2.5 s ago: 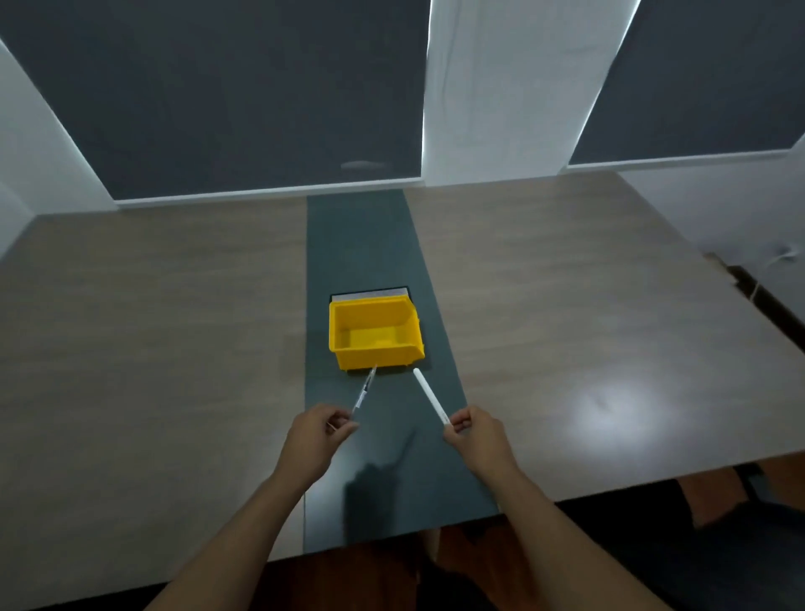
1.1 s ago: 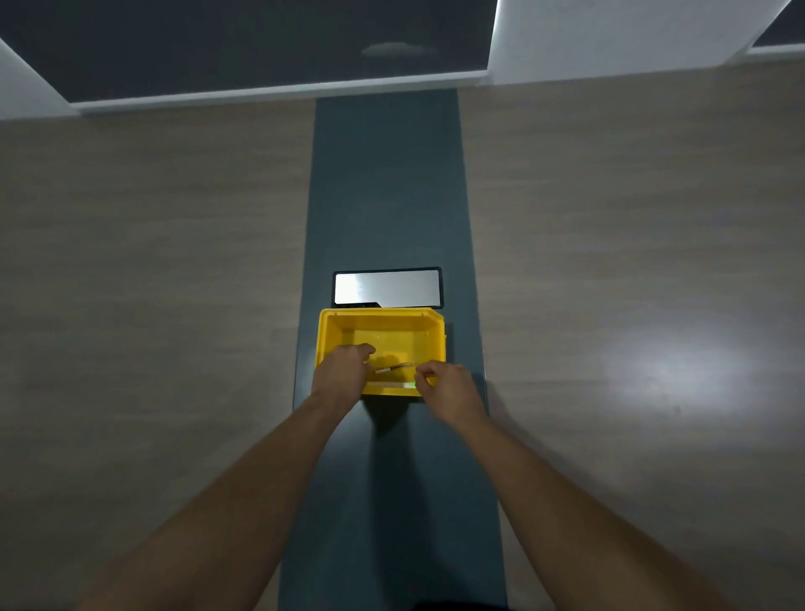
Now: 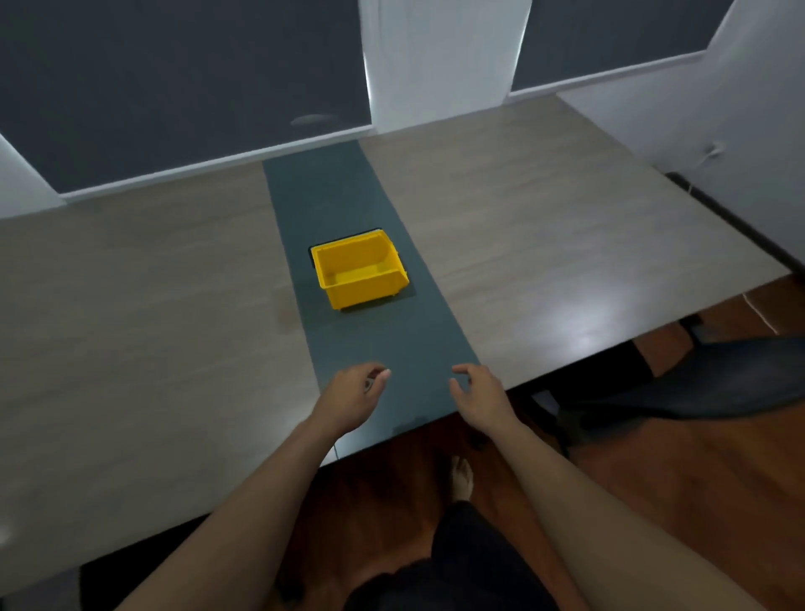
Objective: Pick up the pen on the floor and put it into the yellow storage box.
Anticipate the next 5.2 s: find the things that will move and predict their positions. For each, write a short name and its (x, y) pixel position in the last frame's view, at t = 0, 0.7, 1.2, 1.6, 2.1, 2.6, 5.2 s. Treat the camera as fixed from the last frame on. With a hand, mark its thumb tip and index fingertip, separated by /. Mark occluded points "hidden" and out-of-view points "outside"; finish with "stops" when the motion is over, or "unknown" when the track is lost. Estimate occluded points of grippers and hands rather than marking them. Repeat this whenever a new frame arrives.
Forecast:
left hand: (388, 370)/(386, 373) (650, 533)/(632, 518) outside outside outside outside unknown
right hand: (451, 379)/(455, 370) outside outside outside outside outside outside

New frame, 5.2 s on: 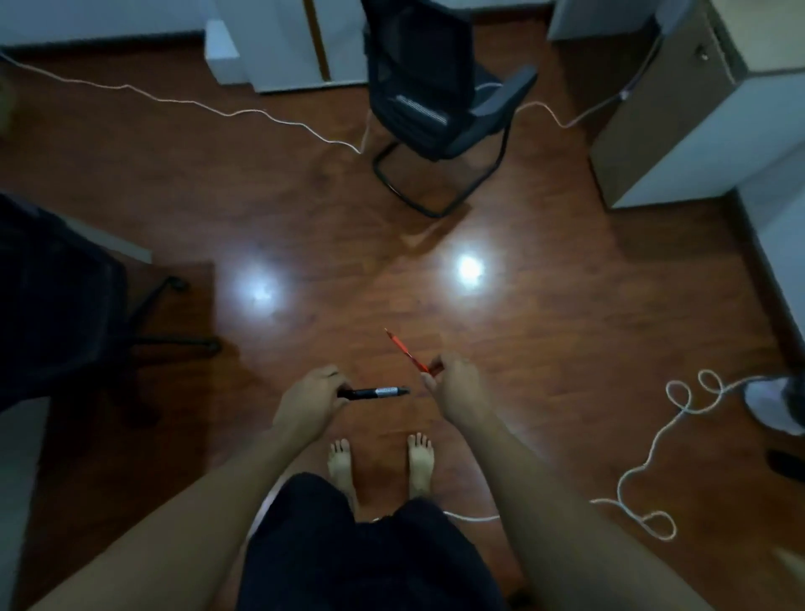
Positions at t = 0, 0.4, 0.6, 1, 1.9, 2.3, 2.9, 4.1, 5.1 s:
black marker with white label: hidden hidden hidden (125, 502) outside outside outside outside outside
red pen: (409, 354) (334, 363) (278, 389) (159, 439) outside outside outside outside outside
right hand: (423, 378)/(430, 373) (347, 373)/(349, 365) (289, 395)/(289, 387) (171, 445)/(170, 437) outside outside outside outside outside

